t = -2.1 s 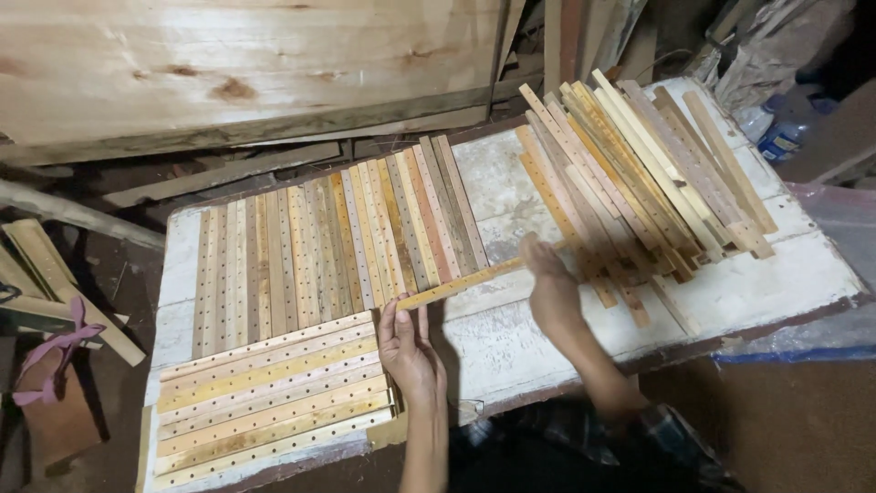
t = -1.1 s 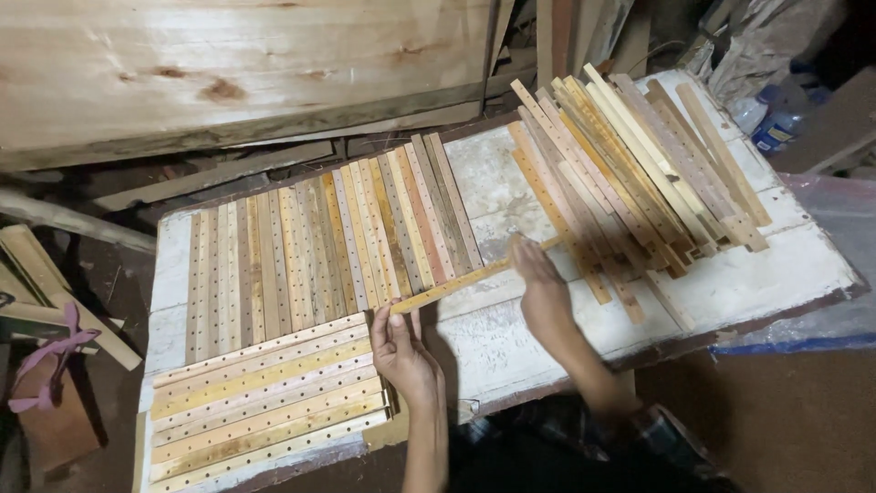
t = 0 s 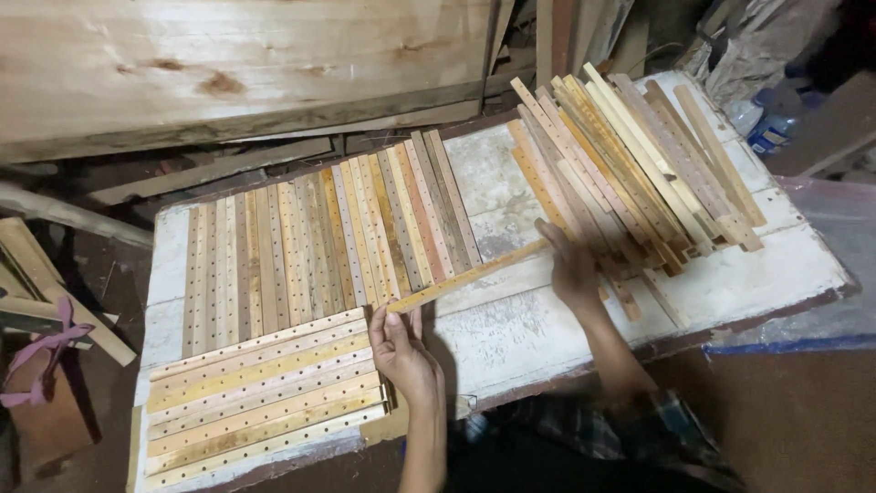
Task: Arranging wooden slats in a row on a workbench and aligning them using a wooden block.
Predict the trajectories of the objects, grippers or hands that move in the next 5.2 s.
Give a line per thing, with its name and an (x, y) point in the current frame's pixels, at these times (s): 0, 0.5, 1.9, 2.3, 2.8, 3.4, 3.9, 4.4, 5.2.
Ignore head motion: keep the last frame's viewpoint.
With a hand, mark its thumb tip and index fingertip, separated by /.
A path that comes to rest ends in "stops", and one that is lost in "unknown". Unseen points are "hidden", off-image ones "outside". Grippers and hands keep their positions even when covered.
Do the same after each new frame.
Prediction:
yellow drilled wooden slat: (474, 275) (381, 316) (267, 351) (258, 352) stops
orange-yellow drilled wooden slat: (549, 211) (549, 211) (549, 211) (554, 220) (543, 228) (525, 237) (495, 251) stops
folded brown sandpaper piece: (556, 240) (506, 267) (446, 279) (595, 290) (583, 298) (558, 296) (530, 271) (470, 258) (552, 235)
left hand: (392, 319)/(386, 309) (262, 363)/(246, 364) (164, 398)/(147, 386) (537, 301)/(540, 281) (561, 317)/(555, 285) (538, 324)/(518, 284) (449, 312)/(428, 303) (404, 297)/(395, 286) (400, 293)/(396, 276)
right hand: (558, 252)/(539, 223) (536, 269)/(520, 260) (451, 266)/(441, 249) (606, 286)/(607, 276) (601, 286)/(587, 276) (573, 285)/(568, 278) (547, 272)/(530, 256) (509, 292)/(462, 262) (571, 277)/(545, 226)

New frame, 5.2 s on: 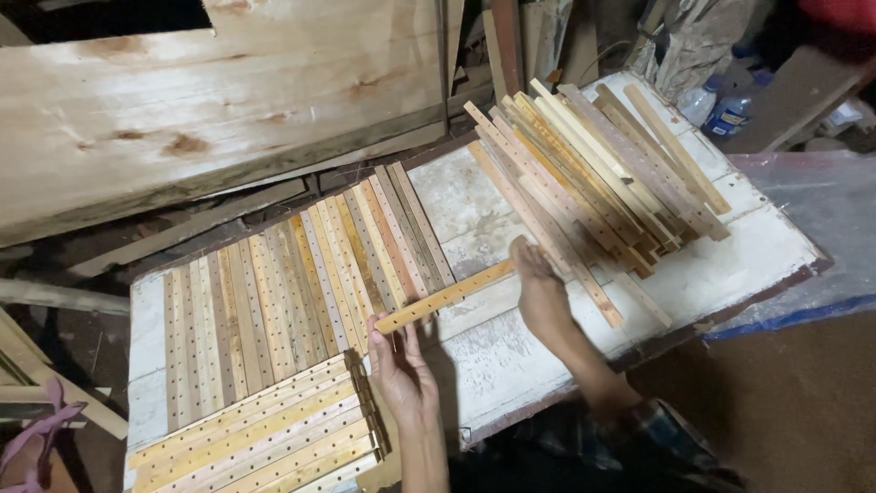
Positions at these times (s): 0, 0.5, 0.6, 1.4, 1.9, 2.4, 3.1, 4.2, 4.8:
folded brown sandpaper piece: (523, 253) (523, 257) (511, 261) (416, 317) (459, 293) (475, 282) (379, 331) (468, 282) (518, 257)
left hand: (376, 336)/(372, 317) (378, 339)/(378, 327) (377, 339)/(378, 327) (384, 351)/(378, 343) (378, 357)/(378, 343) (376, 358)/(378, 344) (387, 350)/(386, 338) (374, 354)/(374, 338) (373, 353)/(372, 337)
right hand: (547, 292)/(515, 246) (550, 297)/(515, 250) (540, 293)/(500, 250) (429, 358)/(405, 330) (483, 328)/(448, 301) (495, 317)/(468, 289) (448, 331)/(417, 308) (486, 318)/(458, 285) (527, 290)/(512, 261)

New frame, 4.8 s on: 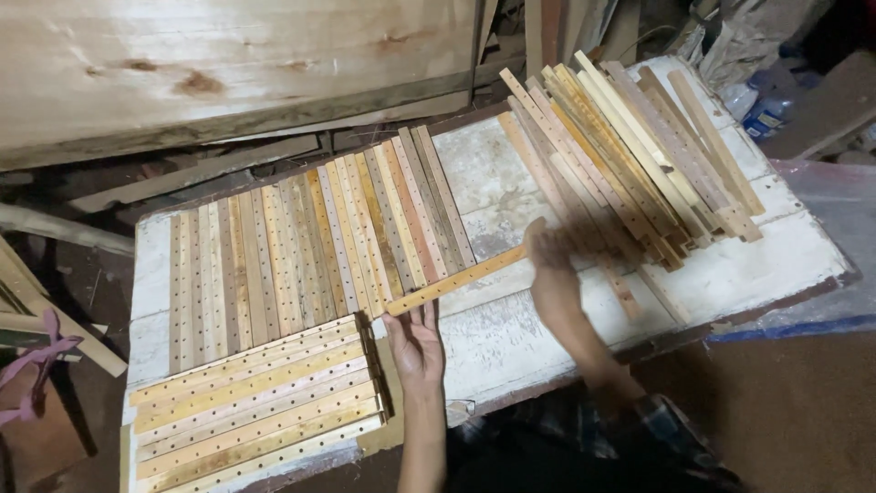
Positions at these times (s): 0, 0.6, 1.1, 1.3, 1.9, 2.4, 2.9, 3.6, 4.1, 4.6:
folded brown sandpaper piece: (539, 236) (550, 235) (485, 256) (545, 237) (546, 235) (454, 273) (405, 292) (394, 292) (466, 266) (551, 240)
left hand: (384, 315)/(383, 299) (382, 318)/(384, 303) (384, 318)/(386, 304) (383, 317)/(388, 301) (393, 314)/(390, 304) (395, 315)/(387, 301) (406, 313)/(394, 298) (400, 309)/(395, 306) stops
right hand: (545, 270)/(533, 239) (560, 267)/(547, 234) (503, 293)/(476, 260) (537, 275)/(520, 245) (552, 257)/(539, 233) (473, 308)/(447, 288) (494, 310)/(468, 277) (442, 322)/(411, 296) (475, 298)/(455, 277) (560, 270)/(551, 245)

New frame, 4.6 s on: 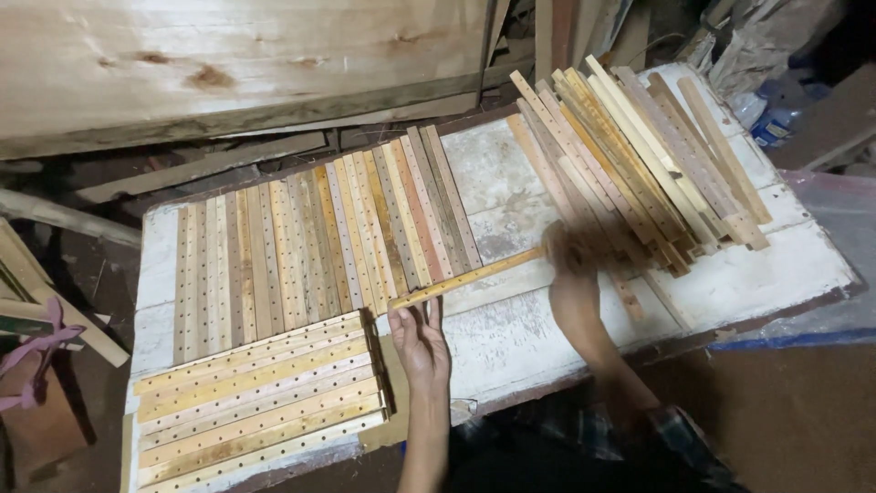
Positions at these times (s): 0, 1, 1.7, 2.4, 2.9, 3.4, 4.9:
folded brown sandpaper piece: (557, 240) (541, 241) (493, 254) (480, 260) (516, 245) (537, 235) (467, 261)
right hand: (565, 270)/(557, 244) (552, 275)/(538, 248) (505, 297)/(486, 266) (496, 305)/(469, 275) (524, 282)/(507, 258) (545, 272)/(530, 244) (482, 292)/(459, 271)

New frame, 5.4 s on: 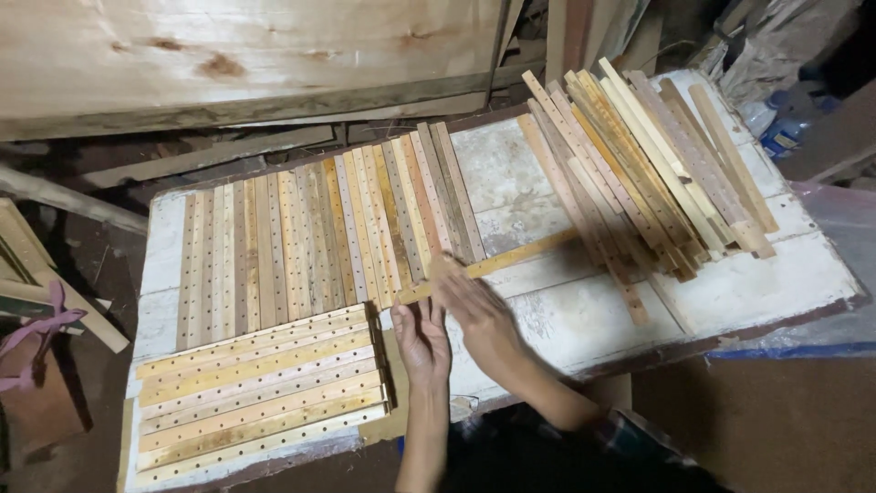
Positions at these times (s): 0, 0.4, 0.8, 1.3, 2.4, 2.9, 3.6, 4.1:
folded brown sandpaper piece: (443, 268) (489, 250) (544, 238) (526, 241) (493, 255) (425, 272) (417, 276) (523, 244)
right hand: (455, 310)/(439, 289) (492, 292)/(470, 269) (548, 272)/(540, 242) (542, 287)/(518, 250) (507, 294)/(481, 272) (488, 301)/(460, 276) (464, 304)/(441, 285) (533, 280)/(512, 255)

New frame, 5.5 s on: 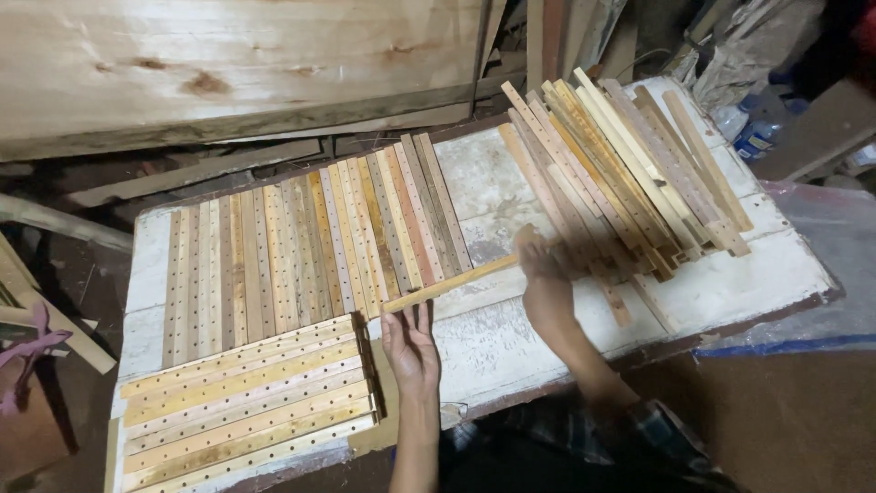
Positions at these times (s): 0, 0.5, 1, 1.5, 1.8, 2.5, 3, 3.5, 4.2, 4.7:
orange-yellow drilled wooden slat: (472, 274) (468, 277) (461, 288) (269, 373) (268, 366) (260, 364) (245, 376) stops
gray-brown wooden slat: (545, 179) (545, 179) (545, 179) (545, 179) (545, 179) (545, 179) (545, 179) (548, 187) (524, 197) (474, 246)
folded brown sandpaper piece: (528, 241) (565, 251) (567, 255) (387, 330) (374, 333) (392, 317) (602, 280) (589, 267) (535, 255) (472, 291)
left hand: (386, 314)/(387, 300) (388, 321)/(385, 316) (361, 317)/(345, 318) (133, 442)/(131, 435) (150, 420)/(144, 413) (158, 409)/(120, 407) (551, 292)/(554, 272) (569, 269)/(566, 250) (508, 259)/(509, 238) (436, 284)/(423, 273)
right hand: (532, 277)/(520, 248) (562, 242)/(560, 234) (578, 254)/(578, 238) (396, 324)/(380, 303) (382, 329)/(368, 306) (399, 318)/(386, 294) (619, 282)/(614, 275) (596, 254)/(595, 249) (548, 241)/(545, 232) (496, 284)/(475, 266)

